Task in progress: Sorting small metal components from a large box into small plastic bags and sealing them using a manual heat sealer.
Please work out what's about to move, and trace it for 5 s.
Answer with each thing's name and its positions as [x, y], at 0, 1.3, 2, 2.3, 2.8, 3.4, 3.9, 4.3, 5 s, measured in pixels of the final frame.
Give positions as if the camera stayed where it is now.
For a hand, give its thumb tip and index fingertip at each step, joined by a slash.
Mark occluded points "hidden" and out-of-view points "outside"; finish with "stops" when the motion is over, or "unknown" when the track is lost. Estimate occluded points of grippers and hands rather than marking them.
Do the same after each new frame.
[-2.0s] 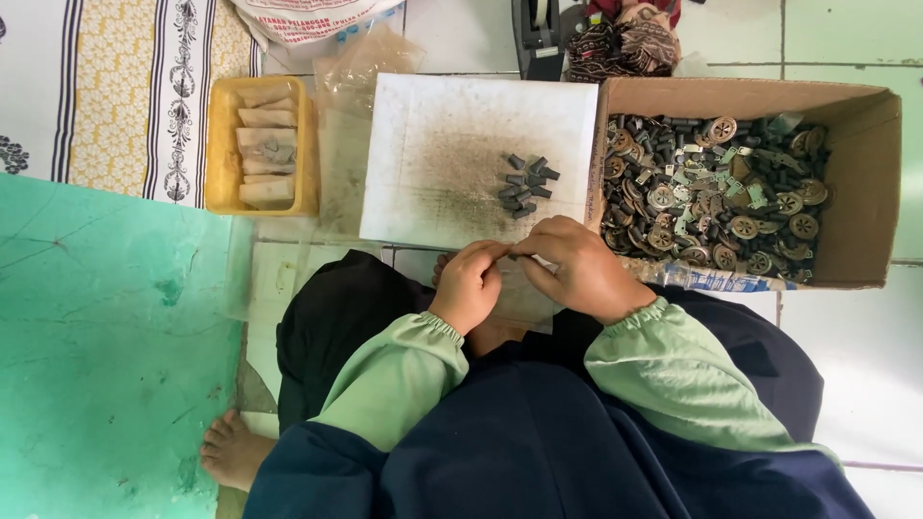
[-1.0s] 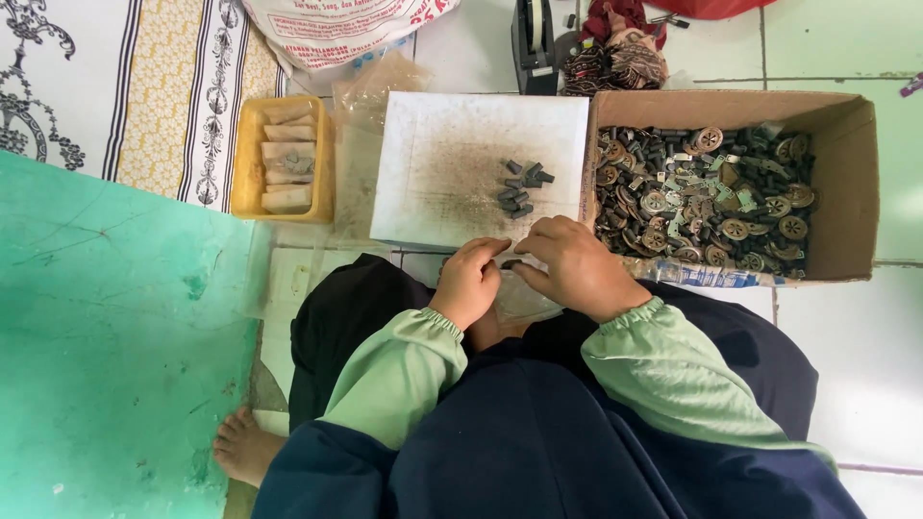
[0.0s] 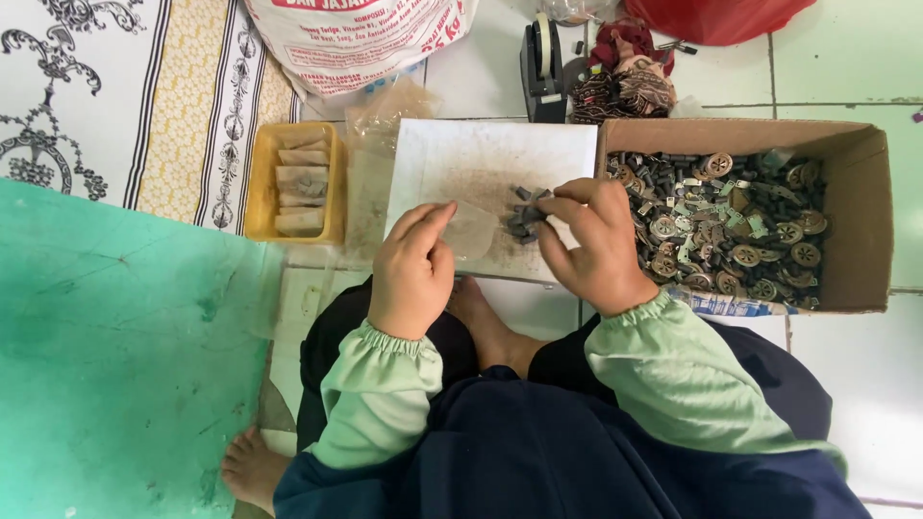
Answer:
small clear plastic bag: [467, 235] [447, 263] [453, 243] [456, 245] [459, 241] [444, 239] [452, 237] [416, 237] [434, 245]
small dark metal piece: hidden hidden [523, 231] [526, 232] [485, 232] hidden hidden hidden hidden
small dark metal piece: hidden hidden hidden hidden hidden [538, 195] [484, 225] hidden hidden
small dark metal piece: hidden hidden hidden hidden hidden hidden hidden [524, 210] [433, 236]
left hand: [433, 233]/[455, 201] [425, 246]/[435, 218] [429, 246]/[438, 214] [430, 248]/[440, 216] [436, 243]/[448, 210] [420, 241]/[425, 205] [428, 237]/[434, 203] [384, 238]/[392, 206] [404, 242]/[414, 212]
right hand: [541, 216]/[538, 198] [454, 250]/[444, 235] [531, 237]/[528, 224] [534, 238]/[530, 227] [496, 231]/[490, 230] [556, 193]/[541, 181] [491, 222]/[477, 211] [534, 194]/[531, 181] [449, 231]/[431, 221]

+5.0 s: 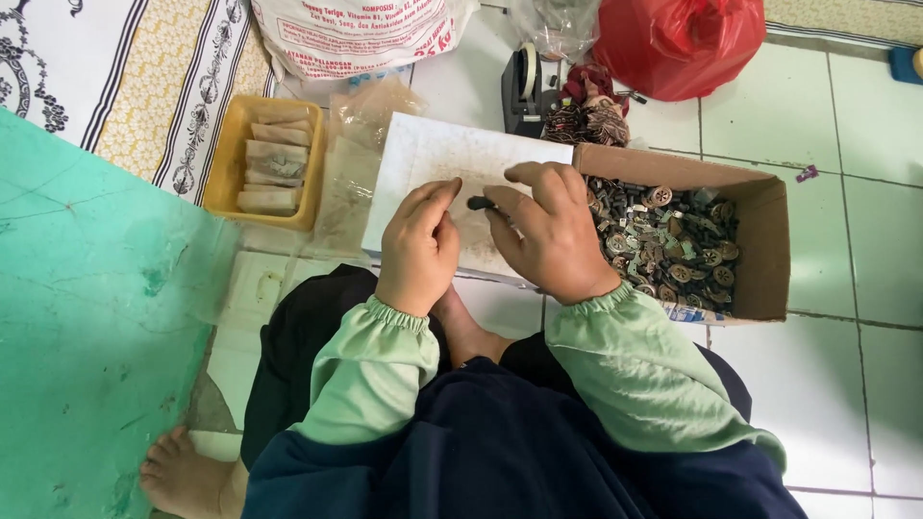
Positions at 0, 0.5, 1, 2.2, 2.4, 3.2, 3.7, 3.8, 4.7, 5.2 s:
small clear plastic bag: [473, 215] [462, 209] [465, 207] [454, 209] [454, 208] [454, 197] [455, 203] [451, 205] [447, 189] [463, 219]
small dark metal piece: hidden hidden hidden hidden hidden hidden [473, 184] [453, 198] hidden hidden
small dark metal piece: hidden [483, 184] [483, 184] [483, 184] [483, 184] [483, 184] [483, 184] [483, 184] [491, 167] [454, 225]
left hand: [443, 209]/[461, 180] [426, 208]/[444, 179] [431, 207]/[447, 177] [421, 206]/[437, 176] [425, 208]/[439, 176] [421, 193]/[441, 161] [426, 193]/[445, 166] [423, 192]/[440, 160] [417, 189]/[431, 154] [433, 201]/[455, 169]
right hand: [492, 202]/[486, 186] [516, 233]/[520, 217] [510, 225]/[504, 217] [510, 220]/[514, 208] [514, 211]/[518, 202] [511, 213]/[506, 192] [474, 181]/[467, 174] [509, 166]/[503, 152] [500, 179]/[499, 175] [471, 201]/[466, 196]

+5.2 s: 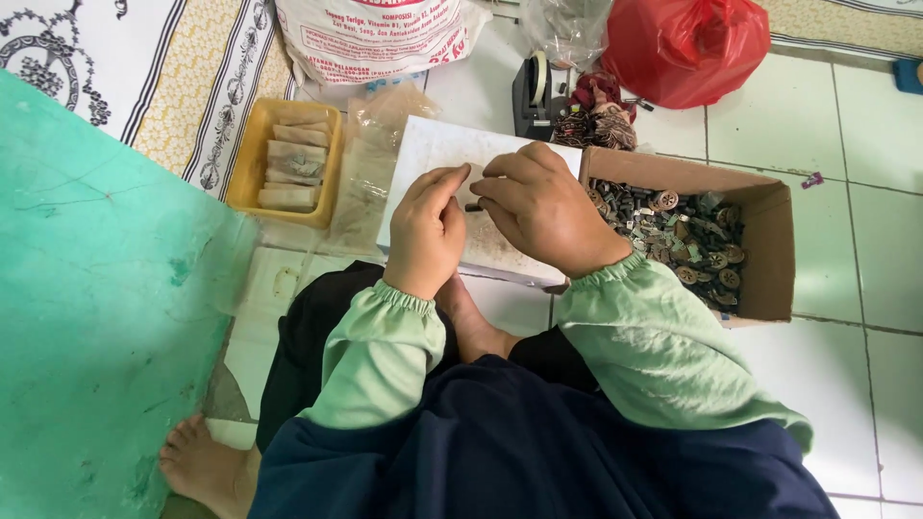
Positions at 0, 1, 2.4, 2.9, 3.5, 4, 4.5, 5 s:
small clear plastic bag: [477, 212] [575, 363] [526, 232] [524, 235] [528, 232] [527, 233] [522, 238] [524, 245]
left hand: [449, 194]/[470, 164] [563, 362]/[539, 360] [524, 248]/[536, 218] [522, 260]/[524, 220] [525, 224]/[533, 188] [523, 232]/[527, 191] [506, 265]/[514, 236] [483, 300]/[504, 276]
right hand: [485, 193]/[480, 189] [634, 362]/[645, 357] [538, 253]/[542, 221] [530, 262]/[533, 229] [536, 223]/[539, 190] [532, 229]/[536, 190] [540, 235]/[534, 209] [554, 297]/[542, 278]

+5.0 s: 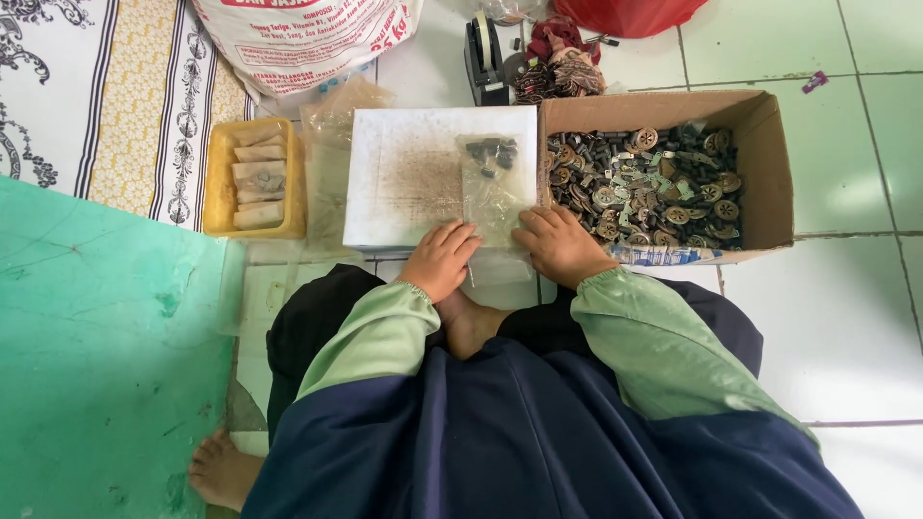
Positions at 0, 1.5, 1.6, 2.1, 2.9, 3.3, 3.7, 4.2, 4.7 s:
left hand: [465, 265]/[479, 237] [492, 256]/[498, 230] [490, 254]/[498, 231] [481, 239]/[488, 226] [492, 231]/[489, 223] [489, 234]/[484, 225] [488, 222]/[483, 221] [486, 213]/[488, 202] [507, 258]/[508, 218]
right hand: [532, 249]/[517, 232] [522, 252]/[521, 236] [520, 262]/[517, 235] [523, 237]/[519, 230] [515, 237]/[517, 228] [524, 231]/[518, 217] [523, 225]/[522, 223] [526, 215]/[525, 203] [524, 205]/[531, 196]

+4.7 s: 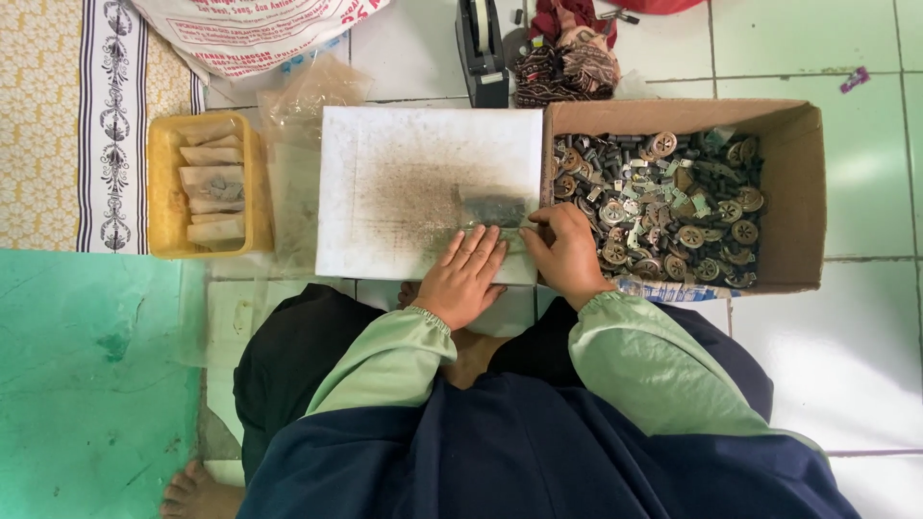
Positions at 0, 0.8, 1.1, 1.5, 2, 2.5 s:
strip of clear tape: hidden [488, 65] [492, 60] [499, 80] [502, 71] [532, 212]
left hand: [502, 282]/[506, 240] [508, 286]/[503, 237] [509, 282]/[503, 235] [512, 283]/[509, 237] [511, 275]/[508, 231] [522, 269]/[513, 226]
right hand: [526, 227]/[534, 216] [492, 68]/[501, 72] [503, 53]/[504, 61] [506, 82]/[522, 68] [523, 67]/[523, 64] [551, 208]/[558, 198]

